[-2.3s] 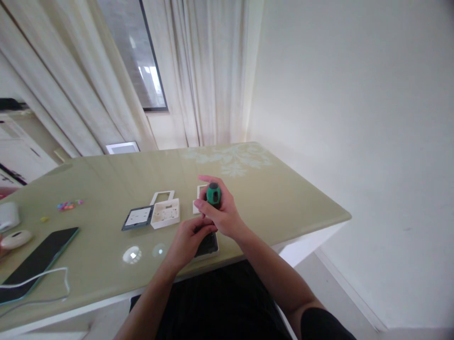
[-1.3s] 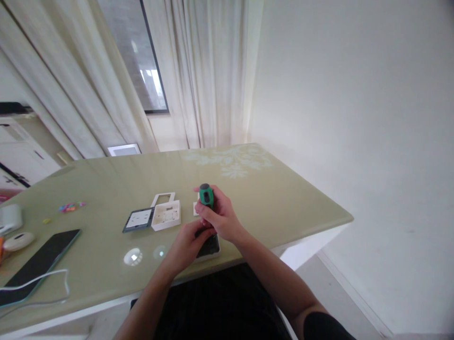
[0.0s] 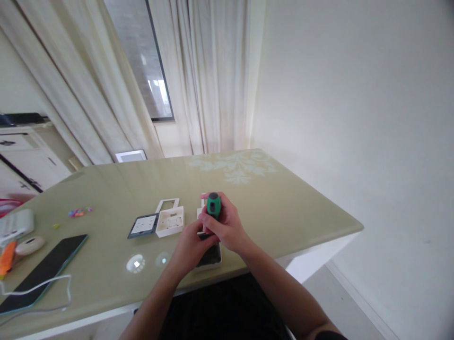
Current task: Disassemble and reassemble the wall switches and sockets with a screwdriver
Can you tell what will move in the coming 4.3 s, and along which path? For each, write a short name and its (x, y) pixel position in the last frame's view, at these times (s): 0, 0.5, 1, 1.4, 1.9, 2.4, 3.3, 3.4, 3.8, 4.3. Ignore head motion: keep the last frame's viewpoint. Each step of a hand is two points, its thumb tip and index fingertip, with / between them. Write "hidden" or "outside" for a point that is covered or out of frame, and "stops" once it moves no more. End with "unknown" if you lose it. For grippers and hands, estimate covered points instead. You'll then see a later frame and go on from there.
green-handled screwdriver: (214, 205) (219, 202) (198, 207) (197, 205) (196, 205) (197, 207) (196, 208) (193, 212) (188, 218) (191, 216)
left hand: (217, 234)/(214, 236) (213, 249)/(208, 226) (214, 261)/(207, 232) (214, 261)/(208, 235) (213, 262)/(208, 237) (214, 262)/(208, 233) (211, 268)/(207, 239) (213, 263)/(207, 237) (212, 262)/(209, 237) (215, 271)/(207, 241)
right hand: (199, 215)/(202, 199) (207, 206)/(209, 195) (184, 212)/(185, 205) (183, 211)/(185, 204) (183, 211)/(183, 204) (182, 214)/(182, 211) (197, 203)/(196, 220) (195, 208)/(195, 222) (187, 220)/(191, 230) (181, 227)/(189, 230)

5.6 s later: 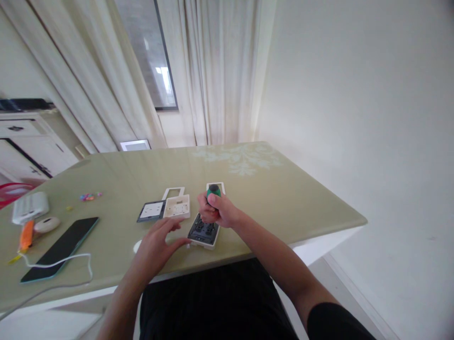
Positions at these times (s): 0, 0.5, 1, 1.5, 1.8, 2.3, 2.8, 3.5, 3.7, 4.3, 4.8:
green-handled screwdriver: (214, 195) (217, 197) (211, 198) (204, 196) (207, 197) (211, 195) stops
dark grey switch module: (204, 230) (217, 237) stops
white mounting box: (203, 244) (216, 248) stops
left hand: (189, 235)/(187, 222) (225, 248)/(216, 216) (208, 252)/(205, 225) (208, 228)/(215, 227) (210, 227)/(213, 232) (213, 228)/(212, 229) (210, 223)/(211, 225) (214, 223)/(212, 218) (210, 221)/(211, 225) (208, 221)/(209, 226) (208, 221)/(208, 219)
right hand: (210, 196)/(212, 209) (216, 191)/(215, 211) (207, 197)/(209, 213) (197, 199)/(203, 211) (183, 203)/(196, 196) (189, 193)/(198, 193) (186, 198)/(195, 191) (186, 200)/(196, 187) stops

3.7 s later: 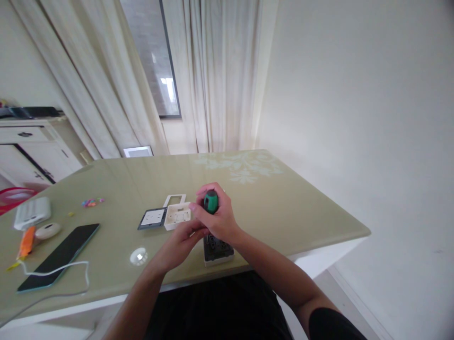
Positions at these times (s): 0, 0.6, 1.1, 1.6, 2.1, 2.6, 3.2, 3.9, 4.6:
green-handled screwdriver: (211, 202) (213, 204) (212, 205) (215, 203) (249, 189) (253, 192) (248, 190) (235, 189) (215, 189)
dark grey switch module: (218, 248) (218, 248) (218, 248) (218, 248) (218, 242) (219, 242) (218, 239) (201, 196) (203, 198)
white mounting box: (219, 261) (219, 261) (219, 261) (219, 261) (224, 255) (226, 256) (219, 248) stops
left hand: (211, 230)/(212, 234) (209, 230)/(210, 235) (208, 229)/(208, 227) (211, 234)/(204, 218) (221, 258)/(221, 230) (219, 260)/(219, 231) (222, 251)/(223, 226) (194, 191)/(206, 182) (192, 186)/(199, 184)
right hand: (189, 207)/(199, 196) (191, 207)/(200, 195) (191, 207)/(199, 195) (197, 200)/(202, 195) (253, 169)/(247, 175) (256, 171)/(250, 174) (250, 174)/(245, 177) (237, 178)/(233, 182) (208, 201)/(211, 196)

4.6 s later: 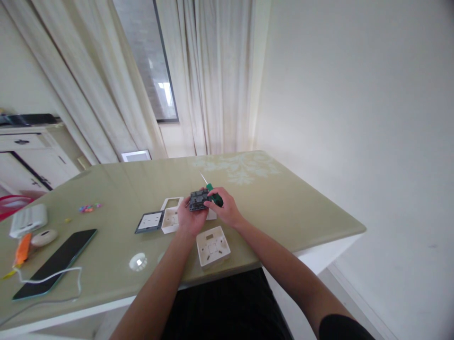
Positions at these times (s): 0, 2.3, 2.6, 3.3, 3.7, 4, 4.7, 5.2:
green-handled screwdriver: (211, 191) (210, 193) (215, 189) (241, 183) (241, 182) (245, 185) (241, 188) (239, 188)
dark grey switch module: (199, 199) (200, 201) (205, 195) (234, 178) (234, 179) (237, 187) (234, 191) (232, 193)
white mounting box: (213, 246) (213, 246) (213, 246) (213, 246) (213, 246) (216, 245) (233, 215) (229, 212)
left hand: (188, 188)/(196, 186) (194, 189)/(199, 188) (195, 189)/(200, 188) (211, 175)/(212, 176) (217, 179)/(215, 178) (215, 254)/(218, 220) (232, 228)/(240, 209) (227, 222)/(226, 203)
right hand: (204, 202)/(208, 197) (200, 208)/(204, 195) (206, 197)/(211, 190) (233, 177)/(232, 178) (233, 177)/(234, 178) (238, 184)/(242, 182) (234, 189)/(238, 185) (232, 191)/(235, 186)

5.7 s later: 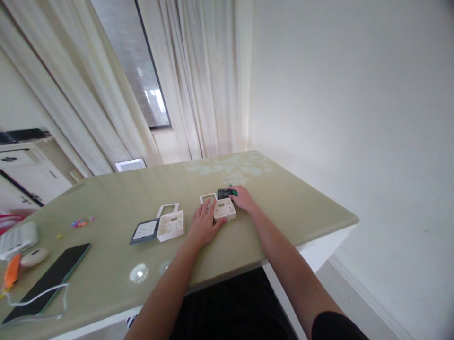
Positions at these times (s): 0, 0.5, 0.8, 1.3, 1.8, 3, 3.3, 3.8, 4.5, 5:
green-handled screwdriver: (233, 192) (235, 189) (239, 178) (242, 178) (243, 174) (208, 185) (215, 180) (232, 180) stops
dark grey switch module: (225, 194) (224, 193) (199, 196) stops
white mounting box: (224, 210) (224, 208) (224, 209) (199, 210) stops
white mounting box: (170, 226) (170, 226) (170, 226) (170, 226) (170, 226) (182, 234) (191, 237) (201, 245) stops
white socket module with grey rim: (145, 230) (145, 230) (145, 230) (145, 230) (145, 230) (145, 230) (145, 230) (151, 229) (165, 231) (204, 235)
left hand: (223, 216)/(215, 200) (220, 213)/(218, 201) (222, 211)/(219, 210) (224, 214)/(220, 214) (189, 224)/(188, 216) (197, 244)/(201, 244) (206, 248)/(209, 243) (160, 237)/(157, 219) (171, 238)/(170, 217) (204, 251)/(215, 223)
right hand: (226, 192)/(228, 187) (229, 186)/(231, 182) (240, 176)/(242, 174) (245, 173)/(243, 173) (249, 173)/(247, 172) (203, 184)/(205, 180) (212, 180)/(213, 177) (231, 178)/(231, 176) stops

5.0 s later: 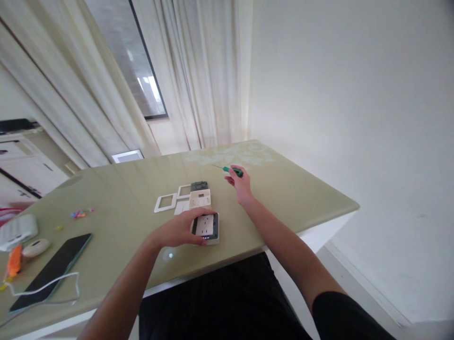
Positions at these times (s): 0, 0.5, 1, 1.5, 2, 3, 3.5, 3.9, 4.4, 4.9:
green-handled screwdriver: (230, 170) (230, 171) (230, 171) (230, 171) (229, 172) (232, 204) (224, 209) (229, 208) (225, 209) (226, 209)
white square cover frame: (166, 202) (166, 202) (167, 202) (167, 212) (167, 210) (159, 217) stops
left hand: (206, 240)/(216, 213) (214, 241)/(216, 214) (174, 200)/(172, 194) (172, 210)/(169, 203) (172, 207)/(169, 201) (191, 230)/(194, 232) (194, 230)/(196, 232) (192, 229)/(194, 230) (196, 232)/(198, 232) (195, 233)/(198, 233)
right hand: (230, 168)/(229, 167) (229, 168)/(229, 167) (230, 167)/(230, 166) (230, 167)/(230, 167) (229, 168)/(230, 168) (227, 208)/(224, 210) (223, 217)/(218, 221) (226, 214)/(221, 217) stops

